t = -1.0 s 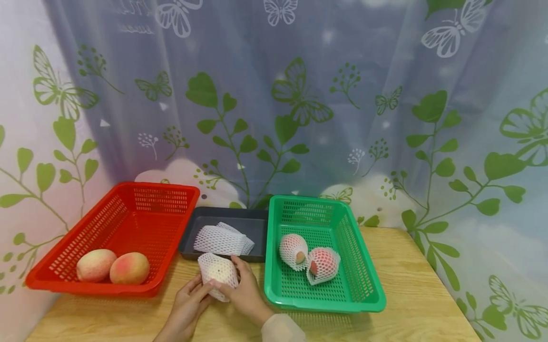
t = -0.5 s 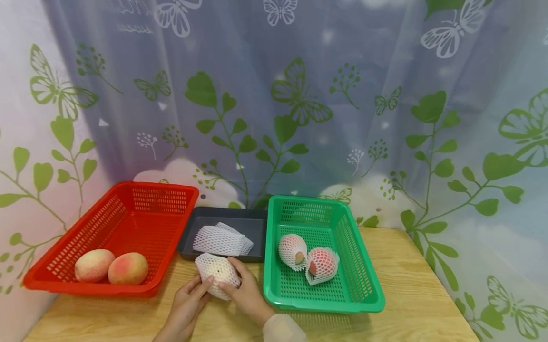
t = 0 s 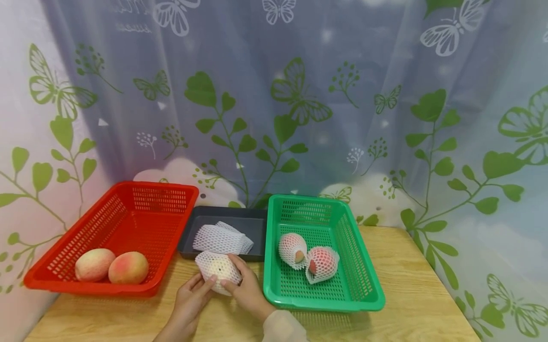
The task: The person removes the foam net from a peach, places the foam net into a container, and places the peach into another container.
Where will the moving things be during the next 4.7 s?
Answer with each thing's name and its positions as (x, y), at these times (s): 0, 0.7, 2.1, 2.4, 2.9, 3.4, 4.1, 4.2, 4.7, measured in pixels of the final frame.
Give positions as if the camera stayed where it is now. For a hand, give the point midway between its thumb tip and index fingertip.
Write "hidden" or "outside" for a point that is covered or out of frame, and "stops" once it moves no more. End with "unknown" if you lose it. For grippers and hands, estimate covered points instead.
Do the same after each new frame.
pale yellow peach: (220, 272) (220, 274) (211, 288) stops
white foam net: (218, 271) (217, 273) (209, 287) stops
left hand: (214, 268) (212, 268) (204, 237) (185, 235) (158, 249) (156, 248) (185, 246) (192, 248) (209, 261)
right hand: (228, 262) (227, 262) (256, 232) (280, 231) (302, 238) (302, 239) (274, 239) (264, 241) (227, 262)

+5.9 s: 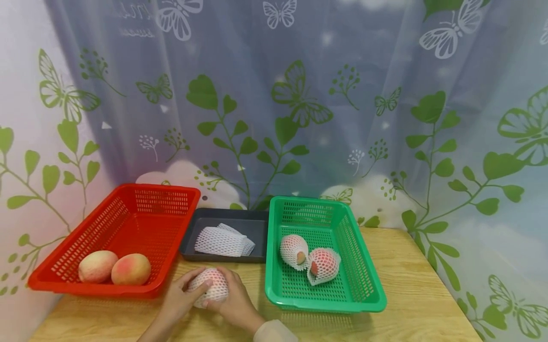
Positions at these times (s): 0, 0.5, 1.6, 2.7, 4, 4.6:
pale yellow peach: (209, 287) (216, 278) (246, 255) (248, 267) (232, 271) (221, 272)
white foam net: (208, 287) (214, 278) (243, 256) (247, 267) (235, 273) (231, 271)
left hand: (212, 268) (216, 261) (214, 250) (228, 257) (227, 265) (219, 264)
right hand: (215, 278) (221, 269) (252, 243) (254, 253) stops

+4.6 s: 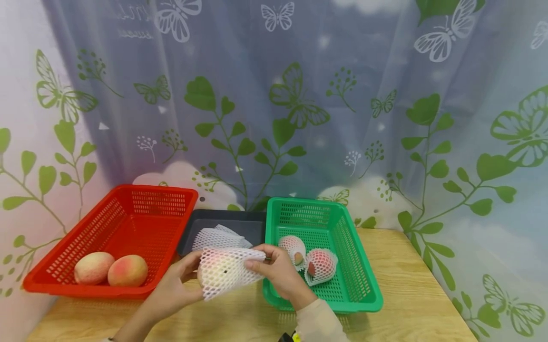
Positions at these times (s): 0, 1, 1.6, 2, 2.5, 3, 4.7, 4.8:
pale yellow peach: (219, 271) (145, 253) (110, 238) (100, 240) (95, 233) (101, 229) (95, 271) (95, 271)
white foam net: (230, 270) (240, 230) (243, 212) (242, 213) (234, 216) (231, 225) stops
left hand: (217, 265) (152, 247) (120, 232) (109, 232) (106, 227) (111, 223) (109, 264) (109, 264)
right hand: (248, 255) (255, 222) (257, 210) (256, 211) (246, 214) (244, 221) (242, 226) (242, 226)

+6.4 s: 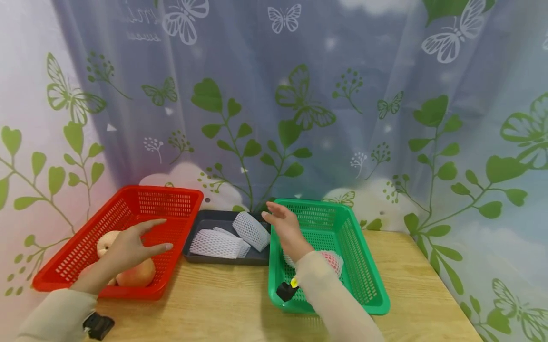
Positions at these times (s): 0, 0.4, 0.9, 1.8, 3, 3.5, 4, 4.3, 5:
left hand: (175, 230) (205, 235) (244, 247) (274, 270) stops
right hand: (265, 206) (280, 208) (304, 220) (323, 249) (321, 262) (324, 259) (326, 257) (326, 253) (327, 246)

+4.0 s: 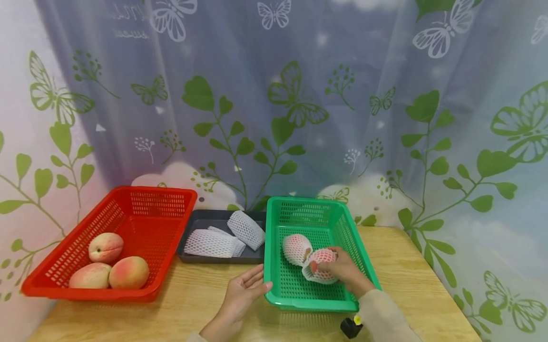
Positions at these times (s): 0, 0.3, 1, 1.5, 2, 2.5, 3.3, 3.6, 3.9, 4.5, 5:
red peach in white foam net: (321, 265) (322, 262) (323, 255) (310, 245) (275, 244) (240, 256) (215, 277) (215, 277) (217, 275) (222, 274) (220, 271)
left hand: (268, 269) (268, 270) (267, 269) (256, 259) (243, 256) (230, 260) (217, 270) (217, 270) (216, 268) (218, 265) (216, 262)
right hand: (321, 254) (321, 251) (321, 243) (310, 232) (276, 230) (245, 241) (226, 263) (229, 266) (234, 263) stops

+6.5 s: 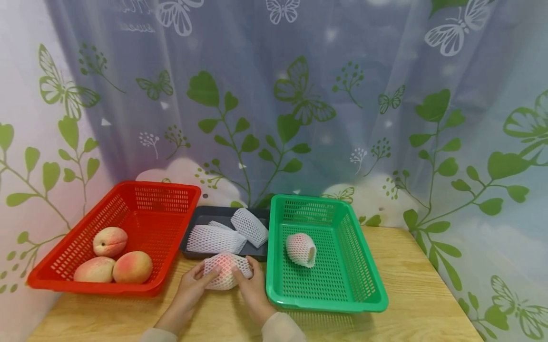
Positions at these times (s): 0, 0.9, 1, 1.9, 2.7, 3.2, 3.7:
left hand: (217, 258) (218, 241) (216, 237) (148, 248) (183, 240) (220, 253) (227, 264)
right hand: (243, 256) (245, 234) (251, 230) (302, 234) (282, 228) (243, 238) (234, 257)

